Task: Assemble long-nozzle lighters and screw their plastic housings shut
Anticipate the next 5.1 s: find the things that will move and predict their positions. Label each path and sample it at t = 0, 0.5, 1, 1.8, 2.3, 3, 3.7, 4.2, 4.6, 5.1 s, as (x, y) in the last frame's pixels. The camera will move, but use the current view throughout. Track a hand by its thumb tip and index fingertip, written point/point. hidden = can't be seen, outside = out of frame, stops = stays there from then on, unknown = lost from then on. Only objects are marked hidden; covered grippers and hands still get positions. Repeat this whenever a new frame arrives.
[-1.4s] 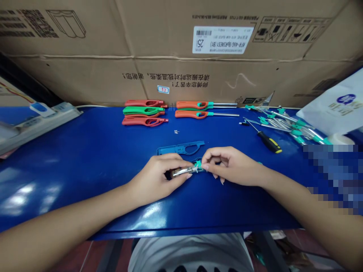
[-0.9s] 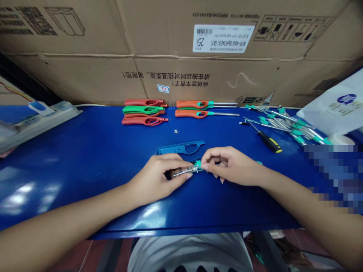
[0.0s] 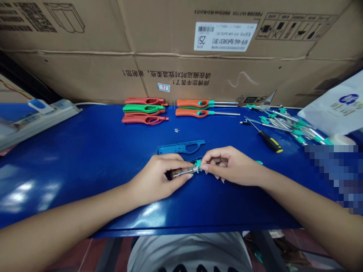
blue long-nozzle lighter body with mechanism: (192, 168) (191, 169) (192, 169) (192, 169) (192, 169) (191, 166) (188, 166) (189, 164) (192, 164) (196, 163)
left hand: (191, 175)/(199, 169) (191, 175)/(199, 170) (191, 175)/(199, 170) (193, 176)/(199, 170) (193, 175)/(199, 168) (183, 171)/(188, 166) (181, 168)/(185, 168) (183, 167)/(189, 163) (184, 170)/(193, 164) (167, 153)/(170, 149)
right hand: (200, 168)/(202, 171) (200, 169)/(202, 172) (200, 169)/(202, 172) (200, 169)/(202, 172) (200, 168)/(202, 172) (205, 173)/(193, 160) (205, 184)/(187, 170) (209, 166)/(196, 157) (208, 166)/(198, 161) (218, 150)/(199, 148)

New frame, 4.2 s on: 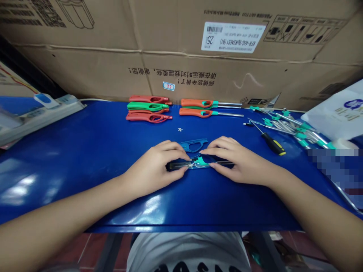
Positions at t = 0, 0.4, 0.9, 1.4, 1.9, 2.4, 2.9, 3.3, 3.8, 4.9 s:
blue long-nozzle lighter body with mechanism: (193, 163) (196, 163) (200, 162) (200, 162) (200, 162) (200, 162) (200, 164) stops
blue plastic housing cover: (188, 145) (188, 145) (187, 147) (191, 146) (196, 147) (197, 143) (198, 156) (197, 161) (198, 162) (199, 163)
left hand: (187, 166)/(193, 162) (188, 168)/(197, 163) (171, 151)/(174, 147) (170, 155)/(177, 149) (175, 155)/(180, 148) (180, 151)/(184, 137) (183, 164)/(187, 153) (181, 169)/(185, 158) (183, 169)/(188, 159) (185, 171)/(187, 161)
right hand: (212, 165)/(200, 156) (211, 165)/(201, 161) (221, 150)/(202, 147) (216, 149)/(209, 145) (214, 148)/(215, 148) (217, 143)/(220, 141) (212, 165)/(206, 151) (210, 168)/(205, 155) (210, 169)/(205, 158) (211, 171)/(207, 159)

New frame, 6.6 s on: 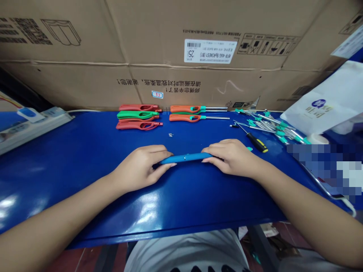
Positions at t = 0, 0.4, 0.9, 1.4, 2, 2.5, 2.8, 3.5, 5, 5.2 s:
blue long-nozzle lighter body with mechanism: (186, 159) (187, 156) (186, 159) (189, 162) (188, 170) (185, 163) (184, 161) (175, 146) (183, 165) (182, 166)
blue plastic housing cover: (185, 156) (186, 154) (186, 158) (188, 161) (187, 169) (184, 165) (183, 162) hidden hidden hidden
teal nozzle collar: (250, 149) (250, 149) (250, 149) (250, 149) (250, 149) (238, 144) (233, 141) (224, 137) (203, 160) (202, 161)
left hand: (174, 164)/(177, 161) (175, 163)/(178, 154) (178, 167)/(181, 160) (185, 164)/(184, 164) (184, 179)/(188, 170) (176, 173)/(183, 167) (175, 168)/(180, 162) (166, 154)/(169, 145) (183, 175)/(175, 180) (181, 175)/(181, 175)
right hand: (203, 160)/(202, 157) (204, 158)/(201, 155) (200, 161)/(195, 157) (199, 168)/(191, 156) (196, 175)/(191, 168) (201, 169)/(208, 167) (197, 169)/(199, 159) (219, 143)/(214, 133) (208, 161)/(202, 161) (204, 164)/(202, 162)

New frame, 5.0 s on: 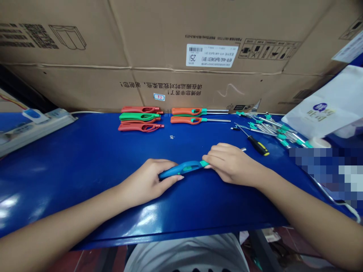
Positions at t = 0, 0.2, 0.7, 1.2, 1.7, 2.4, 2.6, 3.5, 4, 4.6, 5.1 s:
blue long-nozzle lighter body with mechanism: (184, 168) (183, 169) (185, 163) (188, 156) (189, 159) (192, 163) (193, 164) stops
teal nozzle collar: (204, 163) (204, 164) (206, 157) (212, 152) (211, 156) (214, 160) (215, 161) (218, 161) stops
black and yellow screwdriver: (257, 145) (257, 145) (257, 145) (257, 145) (254, 139) (243, 124) (205, 139) (202, 144) (218, 136) (215, 144) (213, 149)
small silver screw: hidden hidden hidden hidden hidden hidden hidden (171, 137) (178, 133) (172, 143) (171, 149)
left hand: (183, 177)/(176, 182) (182, 178)/(182, 177) (183, 173)/(187, 158) (176, 163)/(178, 154) (170, 167)/(173, 157) (173, 169)/(176, 159) (176, 173)/(179, 161) (178, 173)/(180, 161) (183, 173)/(185, 158) (171, 143)/(179, 151) (173, 147)/(176, 147)
right hand: (209, 164)/(203, 164) (205, 167)/(203, 165) (204, 161)/(202, 159) (211, 154)/(211, 153) (247, 141)/(252, 139) (238, 126)/(237, 124) (204, 141)/(201, 135) (200, 146)/(197, 140) (220, 132)/(215, 132) (216, 142)/(213, 141) (215, 148)/(211, 146)

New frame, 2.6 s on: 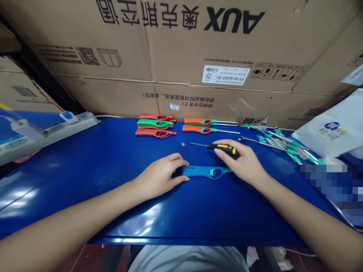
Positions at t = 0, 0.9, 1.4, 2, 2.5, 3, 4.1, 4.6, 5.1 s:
black and yellow screwdriver: (220, 148) (216, 152) (232, 146) (230, 154) (228, 158) (228, 159) (239, 155) (240, 155) (243, 157)
small silver screw: hidden (184, 144) (192, 141) (186, 150) (186, 155) (189, 160) (193, 164) (193, 165) (193, 167)
left hand: (187, 179)/(190, 167) (189, 179)/(192, 167) (195, 179)/(197, 165) (187, 149)/(192, 157) (188, 153)/(189, 154) (191, 161)/(189, 159) (193, 168)/(194, 167) stops
right hand: (216, 150)/(214, 144) (212, 155)/(209, 148) (232, 143)/(227, 142) (229, 152)/(225, 150) (228, 157)/(223, 155) (226, 157)/(223, 157) (240, 149)/(236, 152) (241, 149)/(236, 152) (242, 156)/(239, 151)

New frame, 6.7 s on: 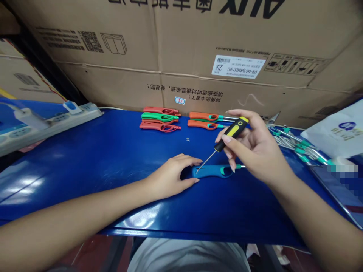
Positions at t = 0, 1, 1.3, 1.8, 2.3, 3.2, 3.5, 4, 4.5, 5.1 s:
black and yellow screwdriver: (229, 136) (234, 148) (237, 144) (228, 149) (225, 152) (222, 152) (221, 153) (223, 149) (223, 152) (224, 155)
left hand: (198, 180)/(205, 164) (202, 175)/(204, 174) (203, 184)/(207, 165) (199, 182)/(205, 167) stops
right hand: (222, 137)/(228, 115) (226, 154)/(239, 119) (225, 152)/(243, 119) (217, 159)/(233, 132) (211, 165)/(229, 135) (211, 163)/(221, 133) (210, 162)/(218, 137) (219, 156)/(221, 127) (224, 155)/(221, 129) (223, 158)/(220, 133)

